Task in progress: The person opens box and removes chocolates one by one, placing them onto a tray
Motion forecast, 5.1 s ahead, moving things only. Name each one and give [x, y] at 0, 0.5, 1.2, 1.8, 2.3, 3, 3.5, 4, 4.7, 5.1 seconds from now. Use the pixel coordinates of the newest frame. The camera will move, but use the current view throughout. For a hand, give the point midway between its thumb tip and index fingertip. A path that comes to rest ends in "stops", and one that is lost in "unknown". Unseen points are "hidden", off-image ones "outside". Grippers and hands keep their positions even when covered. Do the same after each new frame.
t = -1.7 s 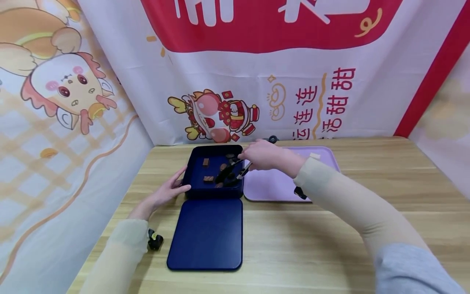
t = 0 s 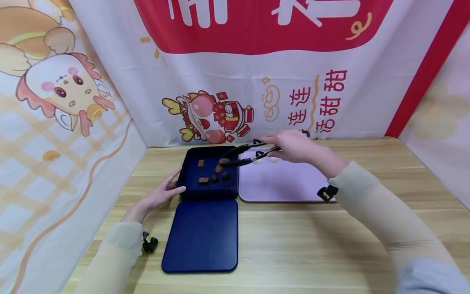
black and steel tongs: [262, 150] [283, 147] [300, 152] [301, 158] [296, 161] [293, 163] [294, 164] [295, 156] [278, 147] [269, 148]
oval milk chocolate: [224, 161] [243, 156] [259, 159] [261, 165] [259, 168] [259, 171] stops
right hand: [259, 149] [281, 147] [297, 152] [298, 158] [293, 161] [291, 163] [292, 165] [291, 157] [274, 148] [267, 148]

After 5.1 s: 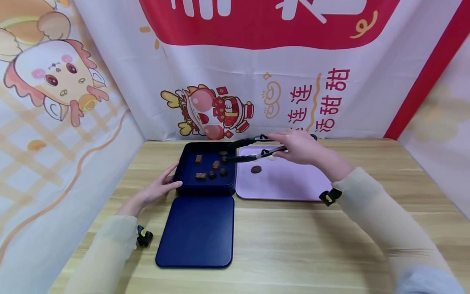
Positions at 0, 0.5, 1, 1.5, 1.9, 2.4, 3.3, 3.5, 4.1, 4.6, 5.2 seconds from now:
black and steel tongs: [269, 145] [260, 147] [247, 153] [239, 161] [233, 162] [233, 162] [235, 158] [238, 155] [256, 151] [280, 147] [305, 152]
ridged rectangular milk chocolate: [201, 176] [201, 176] [201, 176] [201, 176] [201, 176] [201, 176] [201, 169] [204, 166] [217, 161] [238, 155] [260, 157]
right hand: [266, 146] [257, 148] [244, 154] [233, 161] [228, 164] [228, 164] [231, 157] [234, 155] [253, 152] [277, 149] [302, 153]

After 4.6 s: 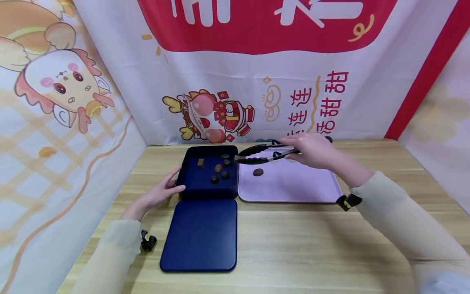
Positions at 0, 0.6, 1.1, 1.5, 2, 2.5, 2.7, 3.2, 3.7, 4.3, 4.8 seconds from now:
black and steel tongs: [281, 149] [305, 153] [321, 155] [318, 159] [315, 163] [315, 165] [315, 162] [292, 149] [264, 146] [246, 151] [237, 153]
ridged rectangular milk chocolate: [239, 158] [262, 159] [277, 158] [276, 162] [276, 168] stops
right hand: [278, 151] [302, 154] [318, 157] [315, 159] [313, 164] [312, 166] [312, 162] [289, 149] [261, 146] [242, 151] [234, 153]

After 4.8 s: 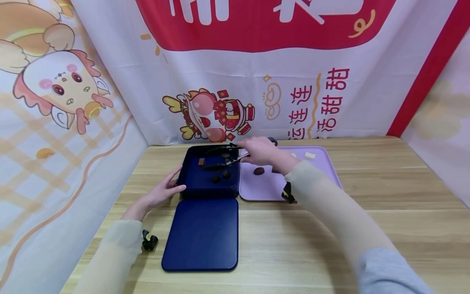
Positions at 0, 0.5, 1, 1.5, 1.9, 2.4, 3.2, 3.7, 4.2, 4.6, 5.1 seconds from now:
black and steel tongs: [237, 153] [231, 155] [228, 155] [229, 155] [230, 153] [245, 147] [293, 144] [320, 152] [340, 163] [342, 167] [341, 168]
rectangular milk chocolate: [201, 162] [201, 162] [201, 162] [200, 163] [199, 160] [208, 153] [249, 147] [274, 152] [294, 161] [298, 166] [298, 169]
right hand: [234, 153] [227, 154] [225, 156] [224, 155] [226, 153] [241, 146] [291, 145] [317, 154] [337, 165] [338, 170] [337, 172]

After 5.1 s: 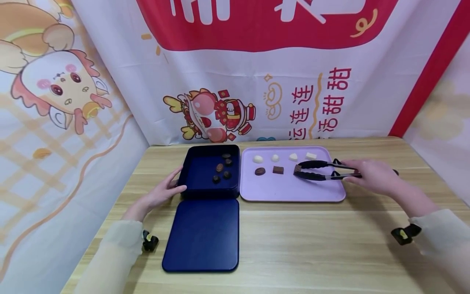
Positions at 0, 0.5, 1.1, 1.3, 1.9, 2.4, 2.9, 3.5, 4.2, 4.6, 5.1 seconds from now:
black and steel tongs: [342, 169] [342, 169] [339, 157] [335, 151] [312, 138] [282, 138] [262, 141] [246, 145] [244, 145] [241, 148] [241, 150]
right hand: [338, 172] [338, 172] [335, 160] [330, 154] [310, 140] [278, 140] [257, 142] [243, 146] [239, 146] [236, 150] [238, 152]

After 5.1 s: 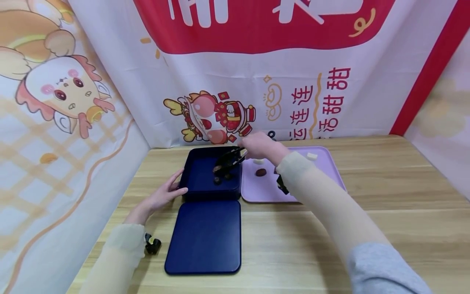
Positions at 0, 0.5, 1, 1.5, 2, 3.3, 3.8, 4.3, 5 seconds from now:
black and steel tongs: [242, 152] [242, 152] [244, 149] [253, 144] [274, 135] [339, 154] [360, 158] [361, 163] [360, 165]
oval milk chocolate: [217, 169] [216, 169] [215, 164] [218, 156] [235, 145] [291, 159] [311, 162] [316, 167] [315, 169]
right hand: [239, 154] [238, 154] [239, 150] [249, 144] [271, 135] [336, 155] [356, 160] [357, 163] [357, 166]

